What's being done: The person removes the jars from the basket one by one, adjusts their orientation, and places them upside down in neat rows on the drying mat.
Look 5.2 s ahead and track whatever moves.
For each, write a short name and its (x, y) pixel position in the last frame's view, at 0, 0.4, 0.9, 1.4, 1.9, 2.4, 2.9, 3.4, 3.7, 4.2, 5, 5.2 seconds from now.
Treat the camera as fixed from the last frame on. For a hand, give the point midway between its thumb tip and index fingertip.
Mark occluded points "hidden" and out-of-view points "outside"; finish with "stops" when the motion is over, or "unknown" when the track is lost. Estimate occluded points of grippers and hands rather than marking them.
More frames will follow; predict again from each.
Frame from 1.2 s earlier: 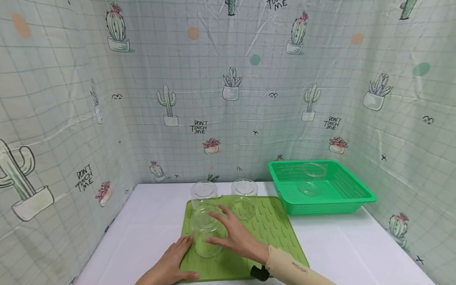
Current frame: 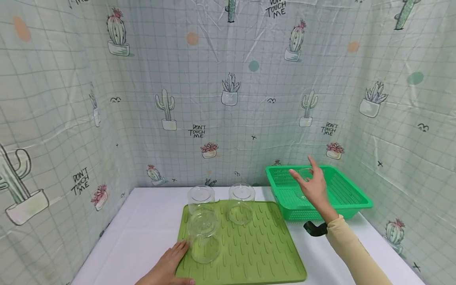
clear plastic jar: (309, 184) (309, 184) (309, 184) (309, 184) (308, 183) (306, 183) (308, 182) (303, 178) (298, 174) (285, 176) (253, 200) (249, 205)
right hand: (300, 163) (314, 167) (317, 177) (311, 182) (313, 181) (310, 179) (314, 176) (308, 168) (301, 167) (285, 173) (255, 199) (251, 207)

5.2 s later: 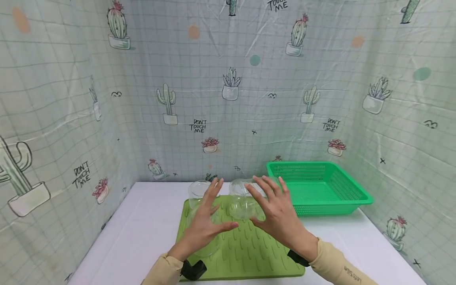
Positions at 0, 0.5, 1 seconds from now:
left hand: (230, 200) (238, 205) unknown

